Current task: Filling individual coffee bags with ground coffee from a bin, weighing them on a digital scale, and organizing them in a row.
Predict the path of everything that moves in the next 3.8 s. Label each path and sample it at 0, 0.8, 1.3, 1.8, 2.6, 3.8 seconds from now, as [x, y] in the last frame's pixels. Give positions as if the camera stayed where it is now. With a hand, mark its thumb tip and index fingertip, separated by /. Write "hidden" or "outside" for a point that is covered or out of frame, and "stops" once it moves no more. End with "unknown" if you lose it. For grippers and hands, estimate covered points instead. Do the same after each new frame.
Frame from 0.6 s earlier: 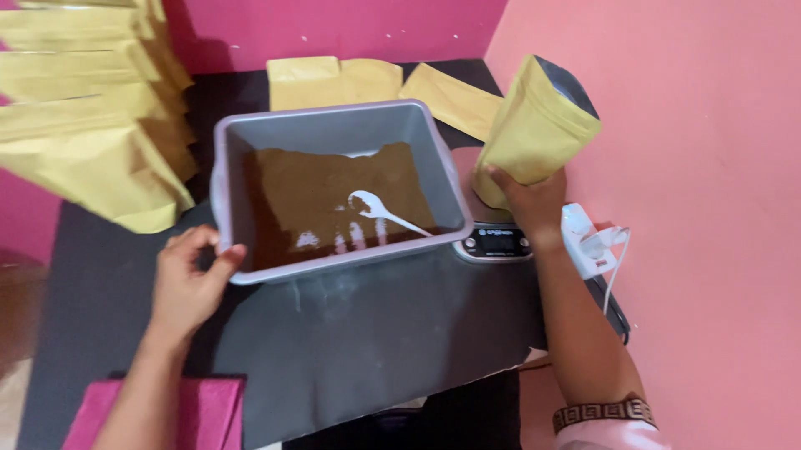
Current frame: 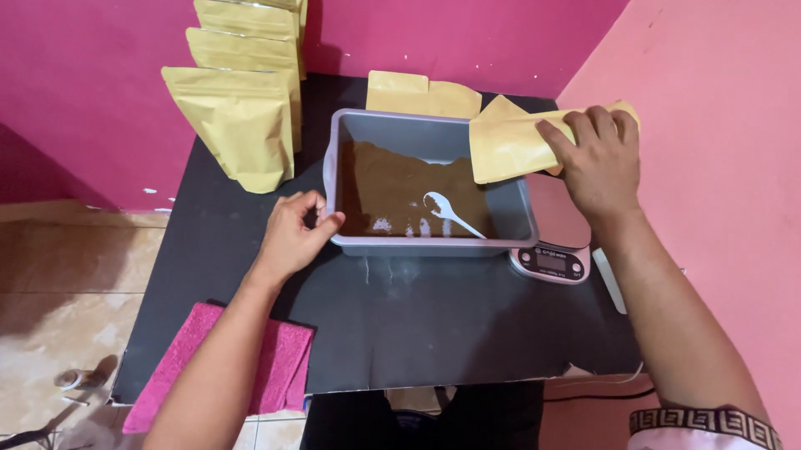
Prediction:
yellow kraft coffee pouch: [544, 143] [541, 142] [550, 146] [608, 170] stops
left hand: [343, 218]/[322, 223] [343, 220]/[323, 224] [345, 218]/[323, 223] [336, 218]/[320, 223] [329, 216]/[309, 225] [305, 188]/[306, 216]
right hand: [547, 139]/[544, 123] [551, 128]/[544, 130] [539, 178]/[552, 148] [607, 188]/[624, 160] [650, 194]/[635, 168] [647, 186]/[627, 203]

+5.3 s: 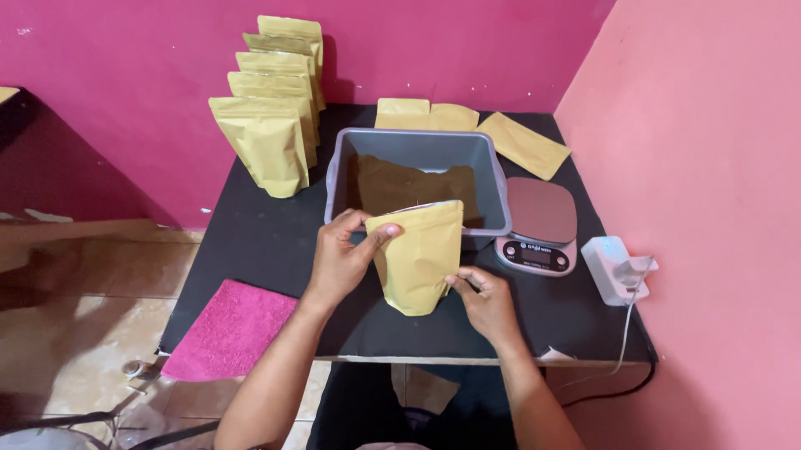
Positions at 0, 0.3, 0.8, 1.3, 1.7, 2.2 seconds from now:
left hand: [397, 231]/[383, 235] [420, 243]/[416, 236] [431, 247]/[426, 237] [428, 237]/[423, 232] [412, 238]/[403, 243] [427, 300]/[414, 248]
right hand: [448, 278]/[446, 274] [444, 301]/[448, 294] [438, 245]/[452, 236] [428, 240]/[444, 237] [452, 233]/[462, 244] [498, 236]/[462, 218]

